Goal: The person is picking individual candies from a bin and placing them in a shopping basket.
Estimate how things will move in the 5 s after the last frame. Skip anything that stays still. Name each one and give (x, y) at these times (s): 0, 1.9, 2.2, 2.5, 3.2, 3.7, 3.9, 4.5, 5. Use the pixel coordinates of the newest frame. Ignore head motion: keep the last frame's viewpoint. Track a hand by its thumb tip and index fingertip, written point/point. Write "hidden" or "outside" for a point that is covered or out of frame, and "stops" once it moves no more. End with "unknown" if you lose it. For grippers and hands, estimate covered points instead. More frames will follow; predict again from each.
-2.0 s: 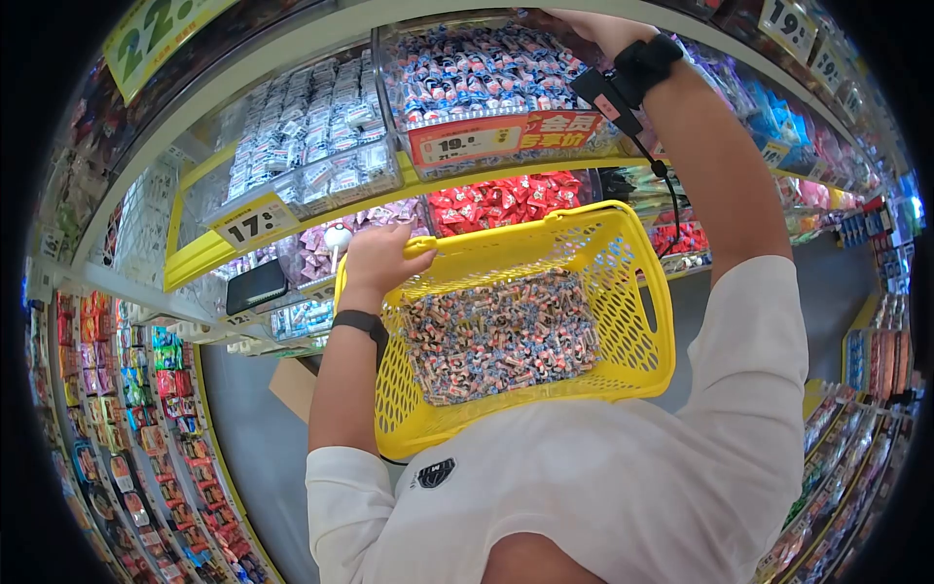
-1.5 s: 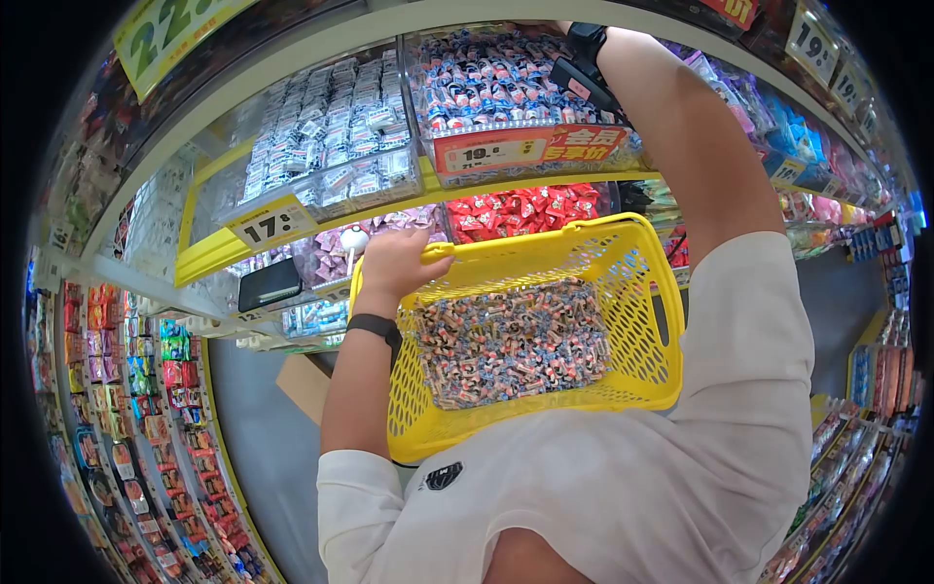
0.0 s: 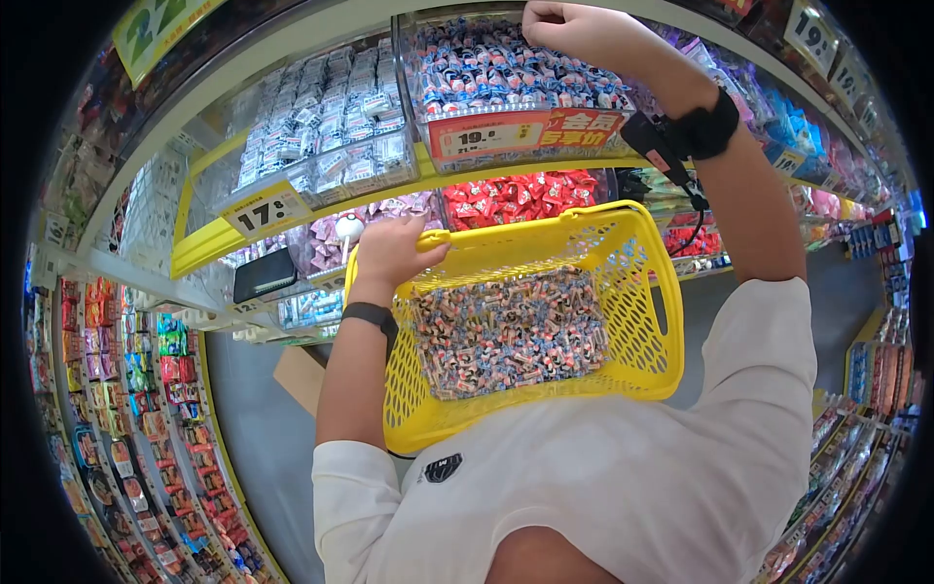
small blue and pink wrapped candy: hidden hidden (527, 290) (533, 234) (568, 38) hidden hidden hidden hidden
right hand: (533, 35)/(545, 35) (541, 314)/(531, 315) (527, 297)/(520, 294) (528, 246)/(519, 240) (566, 34)/(556, 35) outside outside outside outside/(526, 3)

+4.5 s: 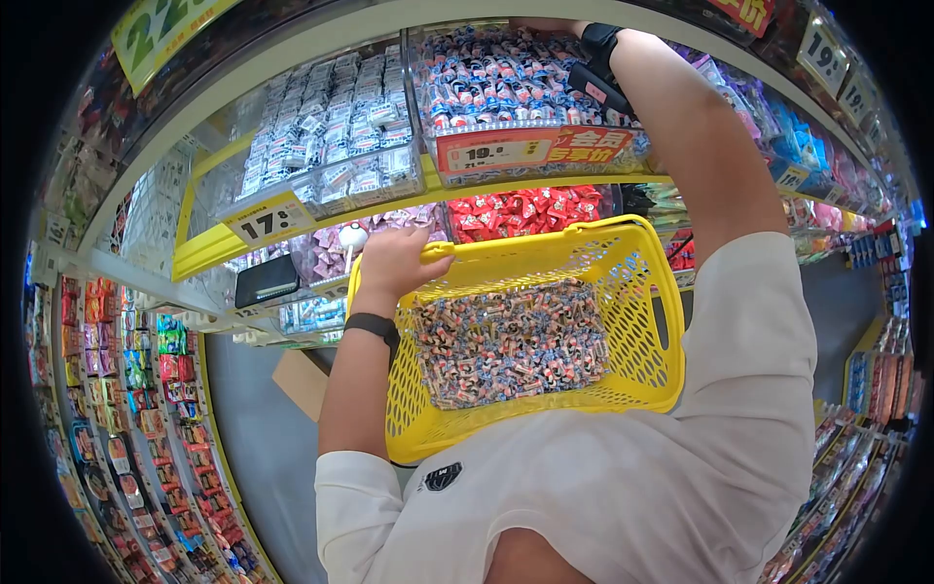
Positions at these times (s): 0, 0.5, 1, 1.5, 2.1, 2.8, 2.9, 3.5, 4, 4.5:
right hand: (515, 1)/(520, 5) (530, 7)/(537, 13) (559, 42)/(568, 49) (579, 226)/(587, 223) (544, 316)/(540, 311) (557, 326)/(549, 318) (561, 323)/(552, 316) (566, 317)/(545, 308) (564, 313)/(542, 302) (530, 302)/(526, 299)

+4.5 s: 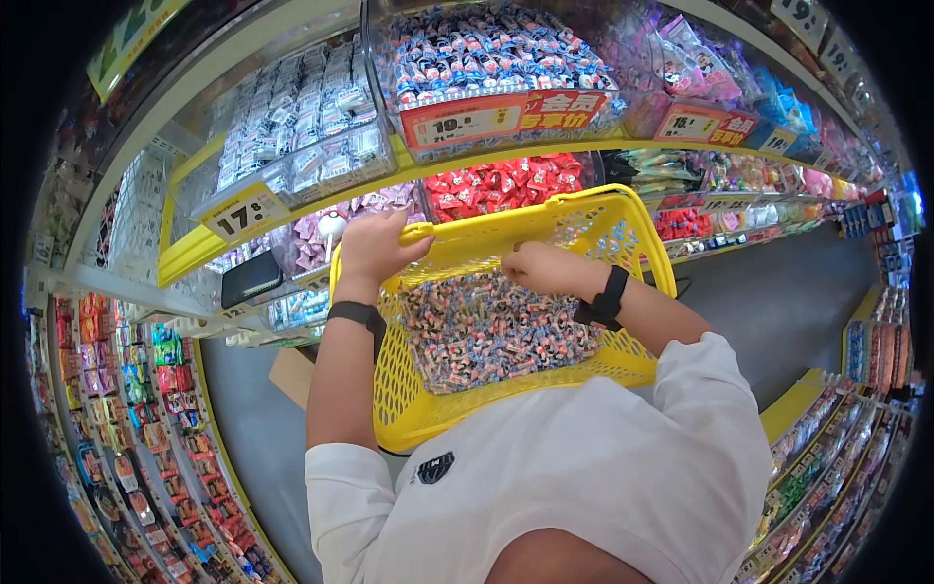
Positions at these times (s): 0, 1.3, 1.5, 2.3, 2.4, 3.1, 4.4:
right hand: (516, 278)/(511, 276) outside outside outside outside (565, 100)/(572, 101) (552, 299)/(549, 288)

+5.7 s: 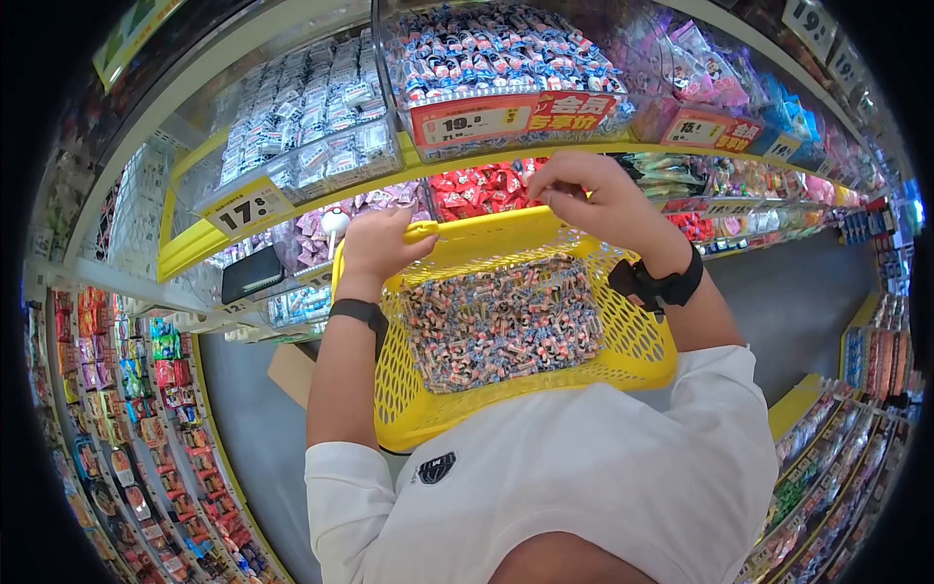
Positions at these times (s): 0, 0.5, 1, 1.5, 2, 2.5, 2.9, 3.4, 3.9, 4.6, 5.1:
small blue and pink wrapped candy: (543, 194) (604, 46) hidden hidden hidden hidden hidden hidden hidden hidden hidden
right hand: (546, 199)/(537, 194) (573, 53)/(562, 52) outside outside outside (535, 14)/(530, 13) (575, 52)/(577, 50) (540, 240)/(538, 239) (534, 297)/(535, 294) (543, 316)/(531, 311) (539, 308)/(534, 306)

